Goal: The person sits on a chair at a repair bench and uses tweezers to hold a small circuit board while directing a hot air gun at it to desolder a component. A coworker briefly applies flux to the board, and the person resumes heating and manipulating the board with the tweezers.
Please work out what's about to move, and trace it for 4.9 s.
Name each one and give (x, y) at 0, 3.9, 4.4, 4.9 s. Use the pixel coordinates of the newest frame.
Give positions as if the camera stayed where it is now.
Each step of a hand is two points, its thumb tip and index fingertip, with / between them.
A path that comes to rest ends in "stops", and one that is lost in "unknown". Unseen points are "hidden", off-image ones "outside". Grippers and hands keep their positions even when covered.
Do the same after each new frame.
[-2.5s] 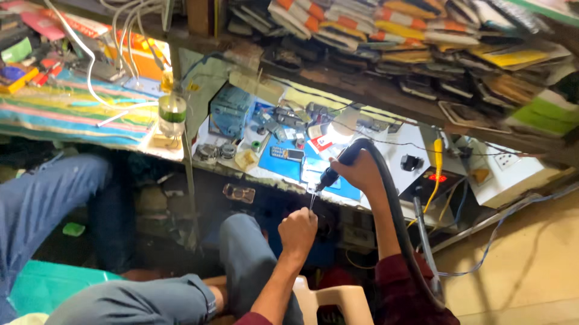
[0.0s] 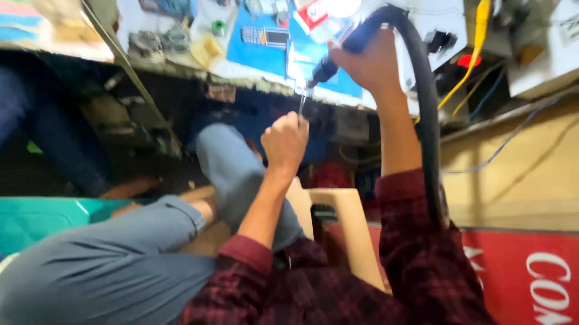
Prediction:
black hot air gun: (351, 45) hidden hidden (391, 85)
metal tweezers: (300, 108) (316, 110) (262, 94) (235, 67)
left hand: (300, 115)/(295, 127) (316, 118)/(310, 129) (262, 104)/(258, 101) unknown

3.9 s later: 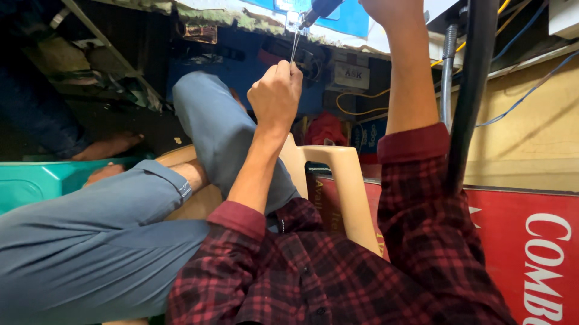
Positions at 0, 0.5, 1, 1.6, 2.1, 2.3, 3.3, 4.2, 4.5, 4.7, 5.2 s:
black hot air gun: hidden hidden (375, 25) (378, 18) (381, 17) (385, 17) (396, 15) (418, 18) (416, 7) stops
metal tweezers: (293, 54) (230, 35) (197, 1) outside outside outside outside outside outside outside outside
left hand: (294, 64)/(288, 76) (232, 47)/(226, 44) unknown

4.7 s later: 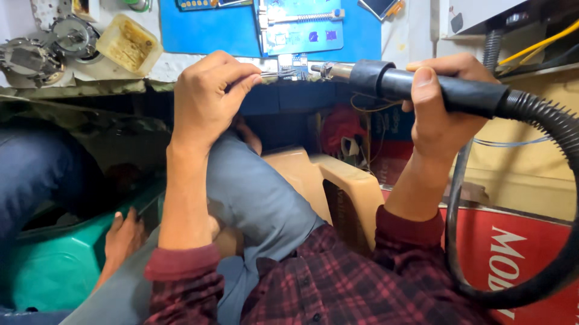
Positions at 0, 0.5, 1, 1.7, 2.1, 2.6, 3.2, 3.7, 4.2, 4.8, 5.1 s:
black hot air gun: (413, 86) (414, 85) (404, 85) (385, 86) (383, 87) (377, 83) (377, 81) (375, 93) (378, 93) (390, 92) (384, 91)
metal tweezers: (267, 75) (257, 72) (260, 77) (279, 97) (283, 100) (283, 100) (288, 97) (291, 101) (292, 103) (297, 115) (296, 107)
left hand: (258, 77)/(255, 71) (251, 77)/(249, 69) (253, 82)/(249, 74) (274, 112)/(265, 105) (280, 114)/(274, 110) (282, 114)/(277, 109) (290, 112)/(286, 112) (291, 114)/(288, 114) (293, 116)/(289, 114) (284, 128)/(303, 130) (289, 122)/(304, 130)
right hand: (424, 69)/(423, 73) (427, 70)/(428, 72) (415, 71)/(415, 72) (386, 72)/(388, 79) (383, 72)/(385, 80) (379, 69)/(382, 76) (379, 65)/(383, 70) (370, 79)/(380, 81) (376, 78)/(387, 79) (389, 76)/(396, 79) (385, 75)/(391, 75)

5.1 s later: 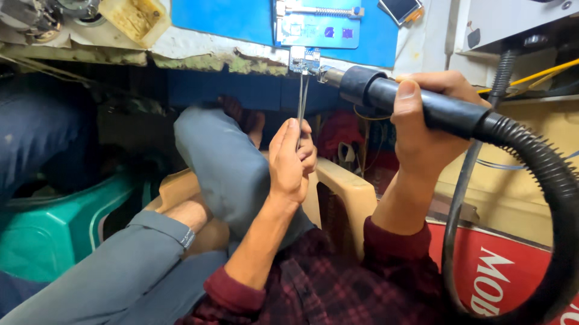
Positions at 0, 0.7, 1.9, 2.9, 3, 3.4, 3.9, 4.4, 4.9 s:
black hot air gun: (403, 99) (397, 92) (384, 94) (391, 90) (390, 89) (391, 87) (401, 87) (389, 43) (395, 38)
metal tweezers: (301, 107) (302, 104) (302, 98) stops
left hand: (292, 121)/(307, 132) (293, 114)/(307, 127) (293, 111)/(304, 123) stops
right hand: (407, 82)/(412, 84) (399, 79)/(405, 80) (382, 79)/(392, 84) (393, 71)/(402, 80) (390, 72)/(402, 77) (388, 74)/(405, 79) (398, 64)/(417, 75) (376, 21)/(400, 34) (382, 18)/(405, 29)

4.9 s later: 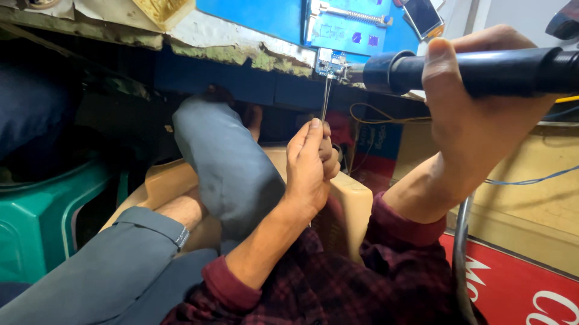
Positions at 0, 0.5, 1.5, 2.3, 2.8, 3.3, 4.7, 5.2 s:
black hot air gun: (441, 73) (428, 73) (424, 84) (431, 71) (432, 75) (437, 84) (429, 81) (424, 77)
right hand: (433, 52)/(452, 66) (422, 51)/(445, 61) (417, 64)/(439, 74) (426, 53)/(455, 59) (427, 59)/(457, 63) (431, 63)/(449, 80) (422, 62)/(442, 76) (418, 57)/(434, 67)

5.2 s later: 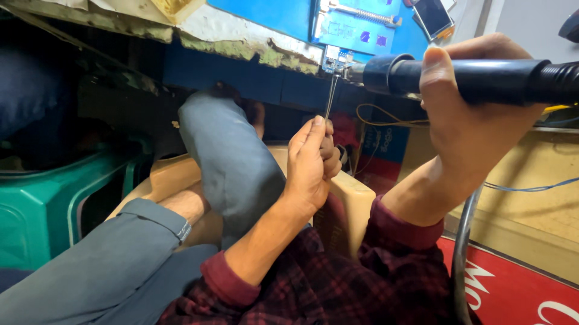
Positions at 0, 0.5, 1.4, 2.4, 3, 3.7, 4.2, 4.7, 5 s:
black hot air gun: (438, 78) (434, 82) (431, 79) (437, 70) (444, 61) (445, 62) (444, 69) (448, 70) (455, 69)
right hand: (432, 57)/(449, 68) (426, 65)/(442, 76) (423, 63)/(439, 73) (431, 50)/(452, 58) (438, 44)/(467, 47) (442, 44)/(471, 47) (440, 51)/(461, 59) (445, 50)/(472, 55) (453, 55)/(475, 59)

